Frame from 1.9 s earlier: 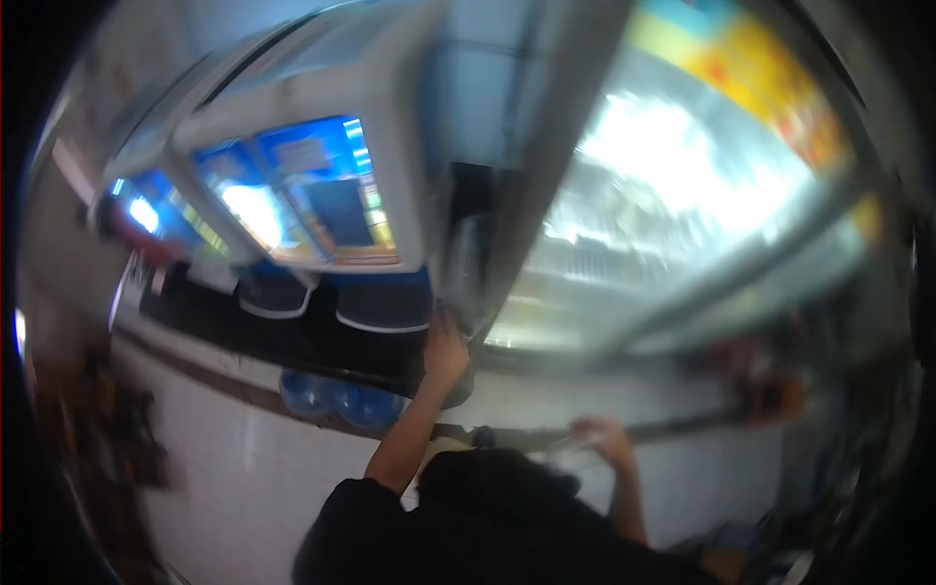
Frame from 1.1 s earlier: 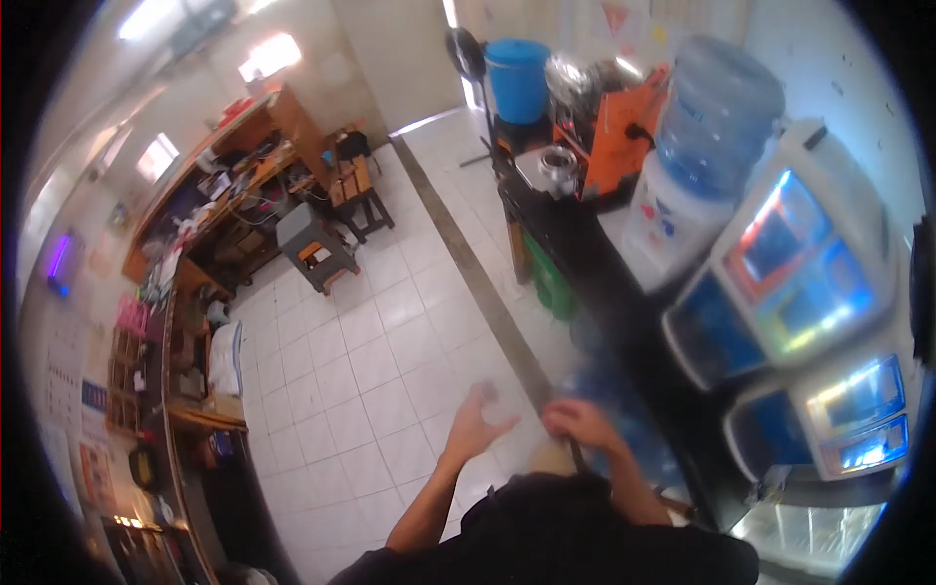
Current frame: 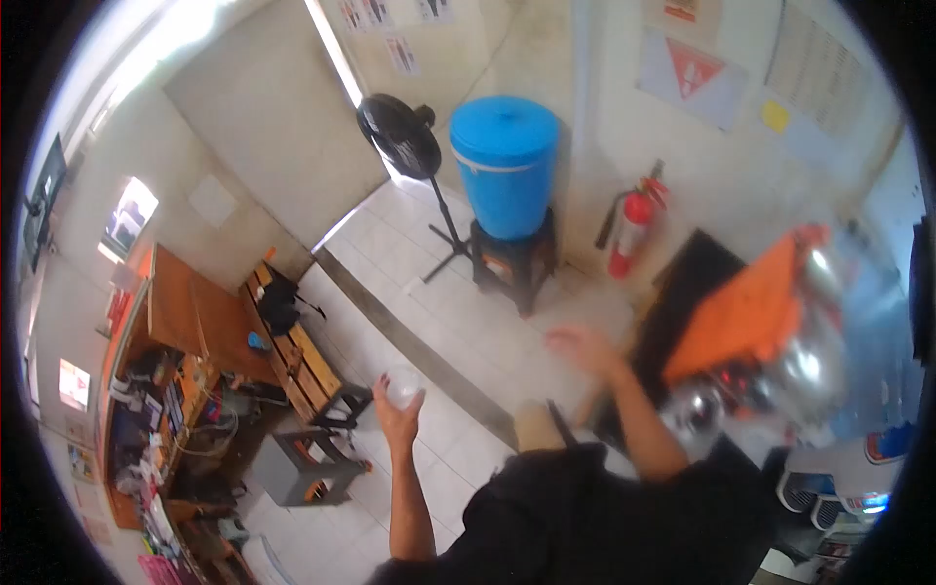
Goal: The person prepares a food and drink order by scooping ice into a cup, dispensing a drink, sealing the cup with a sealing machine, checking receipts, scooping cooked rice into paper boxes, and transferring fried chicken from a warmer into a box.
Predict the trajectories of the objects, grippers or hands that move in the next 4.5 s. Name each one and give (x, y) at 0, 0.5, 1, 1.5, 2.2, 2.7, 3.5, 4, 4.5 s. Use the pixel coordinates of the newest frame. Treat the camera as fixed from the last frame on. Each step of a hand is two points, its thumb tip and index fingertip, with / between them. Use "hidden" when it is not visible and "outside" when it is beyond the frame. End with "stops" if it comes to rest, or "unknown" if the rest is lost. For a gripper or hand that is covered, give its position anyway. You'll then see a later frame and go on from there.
clear plastic cup: (402, 389) (385, 298) (379, 243) (427, 221) (413, 216) (422, 110) (462, 126) (477, 131) (484, 133)
blue ice bucket lid: (503, 127) (499, 134) (495, 96) (635, 152) (727, 279) (682, 194) stops
metal ice scoop: hidden hidden hidden (496, 196) (496, 196) (496, 196) (509, 175) (487, 182) (515, 156)
left hand: (421, 396)/(385, 379) (398, 294)/(371, 292) (391, 248)/(379, 239) (434, 231)/(430, 217) (421, 219)/(408, 211) (431, 108)/(415, 107) (475, 133)/(469, 115) (491, 131)/(483, 128) (492, 133)/(486, 128)
right hand: (553, 345)/(549, 337) (501, 113)/(502, 99) (487, 74)/(493, 63) (657, 146)/(670, 140) (737, 272)/(748, 278) (504, 147)/(504, 149) (524, 180)/(525, 182) (499, 185)/(497, 188) (528, 169)/(529, 170)

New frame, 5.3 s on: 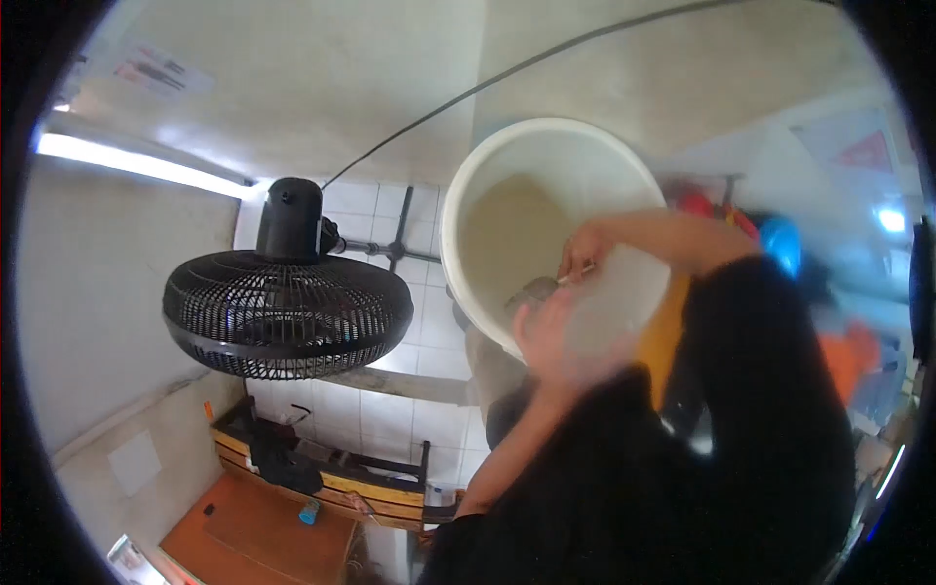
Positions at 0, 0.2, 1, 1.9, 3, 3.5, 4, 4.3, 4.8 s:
clear plastic cup: (597, 325) (533, 363) (549, 241) (492, 262) (600, 237) (570, 252) (564, 253) (574, 246) (557, 235)
metal ice scoop: (535, 295) (554, 299) (642, 158) (540, 296) (592, 228) (573, 240) (557, 238) (604, 200) (582, 256)
left hand: (619, 329)/(574, 295) (575, 343)/(509, 323) (577, 262)/(528, 213) (531, 263)/(460, 234) (607, 266)/(577, 207) (560, 287)/(543, 248) (557, 291)/(546, 242) (584, 282)/(566, 212) (575, 257)/(544, 200)
right hand: (583, 282)/(569, 289) (593, 296)/(590, 305) (704, 212)/(693, 202) (573, 284)/(571, 287) (683, 245)/(683, 239) (654, 253)/(668, 251) (644, 251)/(649, 256) (732, 267)/(724, 259) (776, 268)/(777, 259)

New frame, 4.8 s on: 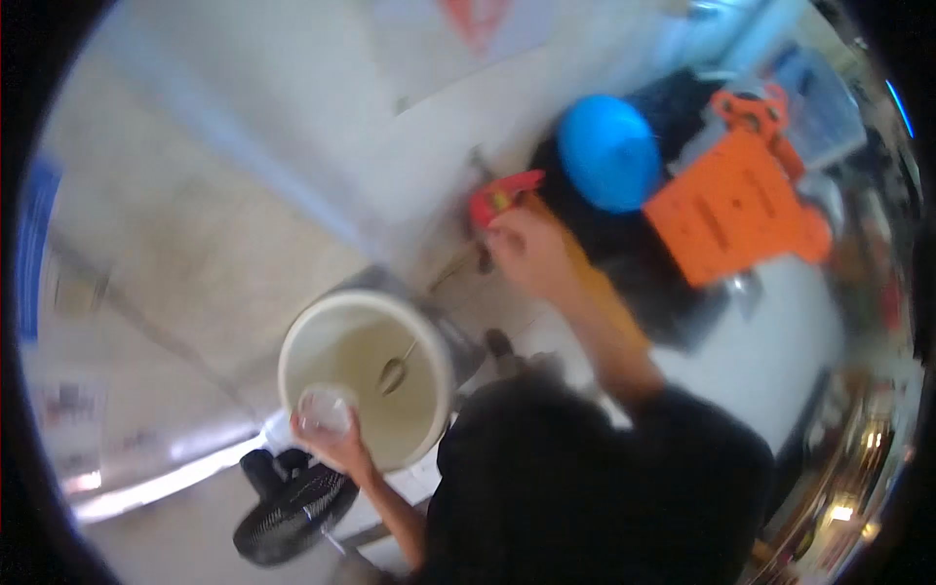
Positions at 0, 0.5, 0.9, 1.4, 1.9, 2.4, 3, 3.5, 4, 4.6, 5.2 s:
clear plastic cup: (326, 412) (336, 394) (354, 460) outside (633, 489) (784, 314) (774, 260) (794, 260) (810, 253) (831, 270) (789, 339)
blue ice bucket lid: (610, 152) (618, 156) (592, 151) (363, 393) (370, 378) stops
left hand: (351, 409)/(301, 406) (366, 403)/(300, 391) (377, 461)/(318, 463) outside (641, 501)/(617, 480) (783, 330)/(783, 306) (775, 267)/(773, 249) (797, 267)/(791, 252) (814, 257)/(806, 252) (832, 267)/(830, 274) (791, 335)/(786, 343)
right hand: (504, 242)/(506, 225) (643, 137)/(648, 133) (621, 143)/(621, 124) (341, 430)/(325, 407) (618, 432)/(614, 419) (742, 344)/(738, 337) (765, 349)/(762, 353) (811, 184)/(808, 180) (777, 170)/(770, 159) (776, 168)/(770, 170) (789, 166)/(787, 158)

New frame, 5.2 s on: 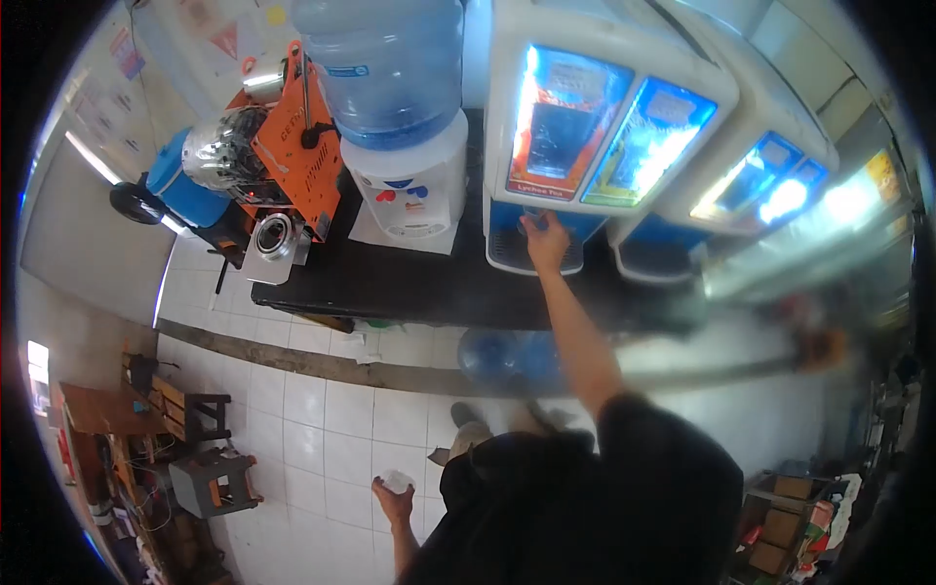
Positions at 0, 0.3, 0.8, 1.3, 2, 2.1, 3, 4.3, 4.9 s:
clear plastic cup: (396, 483) (407, 486) (400, 453) (395, 418) (461, 274) (473, 262) (497, 243) (500, 255) (488, 244)
small clear measuring cup: (534, 222) (537, 217) (534, 220) (537, 219) (536, 215) (537, 215) (540, 216) (515, 244) (531, 219)
left hand: (410, 487)/(379, 476) (421, 487)/(392, 481) (424, 452)/(405, 453) (406, 421)/(378, 410) (468, 293)/(444, 254) (479, 281)/(457, 240) (503, 262)/(480, 215) (511, 275)/(486, 224) (499, 257)/(476, 213)
right hand: (523, 219)/(541, 212) (523, 214)/(542, 212) (526, 211)/(544, 205) (524, 212)/(541, 209) (521, 212)/(539, 207) (523, 212)/(540, 206) (525, 216)/(544, 207) (534, 251)/(523, 231) (523, 220)/(541, 210)

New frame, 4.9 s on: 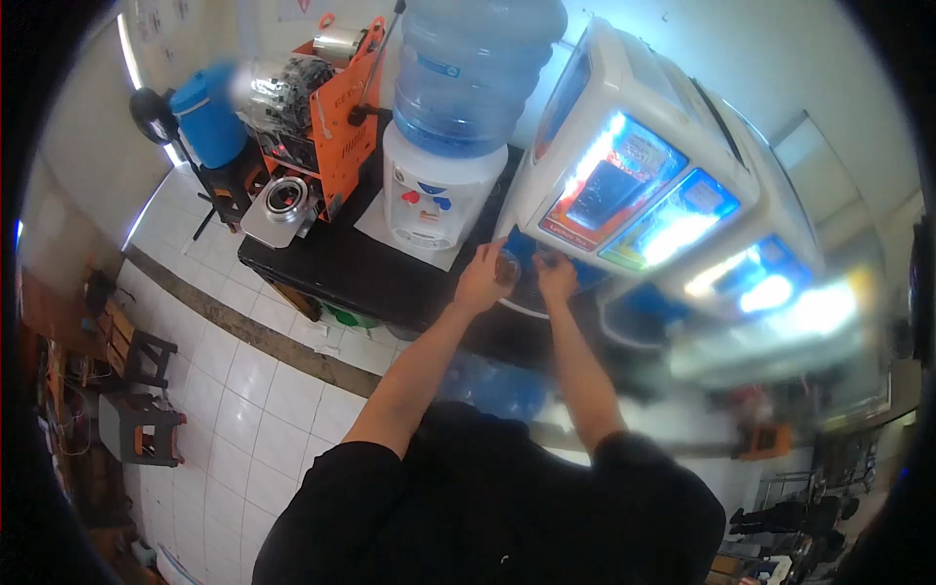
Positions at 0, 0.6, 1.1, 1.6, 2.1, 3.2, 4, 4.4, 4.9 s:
clear plastic cup: (505, 271) (490, 265) (494, 271) (506, 281) (505, 275) (262, 168) (283, 200) (287, 214) (292, 211)
small clear measuring cup: (544, 259) (547, 256) (549, 257) (528, 273) (532, 273) (507, 263) stops
left hand: (511, 284)/(502, 238) (498, 275)/(479, 229) (503, 286)/(483, 235) (511, 302)/(501, 241) (512, 299)/(498, 238) (275, 182)/(264, 144) (284, 215)/(283, 172) (292, 136)/(283, 86) (307, 27)/(311, 15)
right hand: (535, 258)/(552, 254) (536, 258)/(550, 253) (538, 259)/(549, 253) (535, 290)/(543, 267) (533, 289)/(540, 266) (436, 448)/(453, 436) (302, 495)/(318, 498) (241, 319)/(253, 314) (244, 225)/(274, 244)

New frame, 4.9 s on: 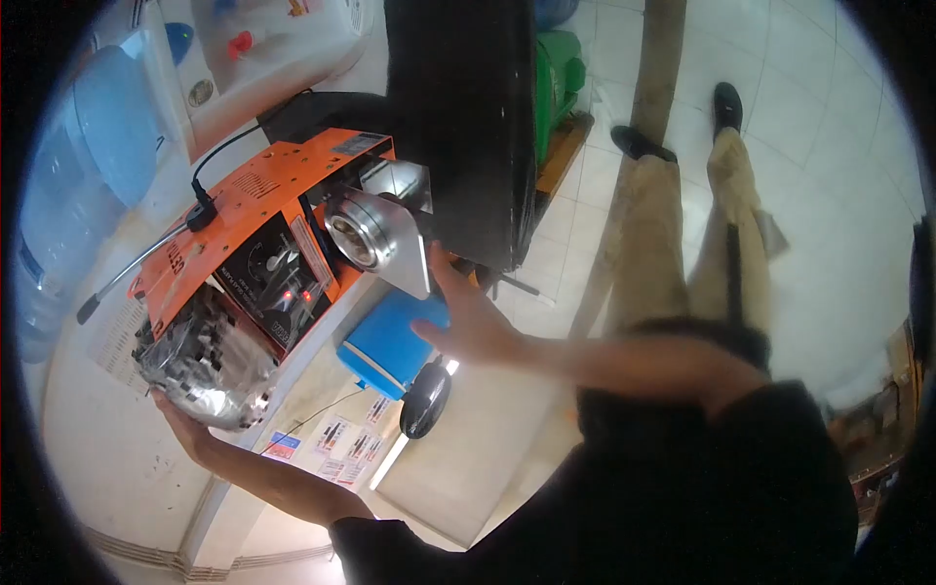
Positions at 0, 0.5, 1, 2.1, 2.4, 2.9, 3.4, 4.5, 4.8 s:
clear plastic cup: (351, 237) hidden hidden hidden hidden hidden hidden (335, 285) (317, 451)
metal sliding cup tray of the sealer: (374, 234) (349, 219) hidden hidden hidden hidden (327, 266) (369, 252) (272, 419)
sealer lever with black grip: (124, 273) (124, 273) (124, 273) (200, 297) (177, 298) (102, 333) (102, 333) (102, 333) hidden
left hand: (152, 390)/(164, 378) (162, 371)/(168, 359) (155, 396)/(143, 348) (193, 424)/(148, 437) (202, 417)/(145, 419) (201, 416)/(146, 400) (187, 411)/(155, 361) (368, 275)/(311, 281) (396, 458)/(253, 422)
right hand: (416, 321)/(442, 239) (336, 275)/(330, 212) (99, 366)/(76, 352) (210, 449)/(200, 452) (181, 425)/(160, 428) (124, 368)/(90, 336) (359, 253)/(357, 253) (385, 165)/(376, 191) (464, 398)/(449, 247)

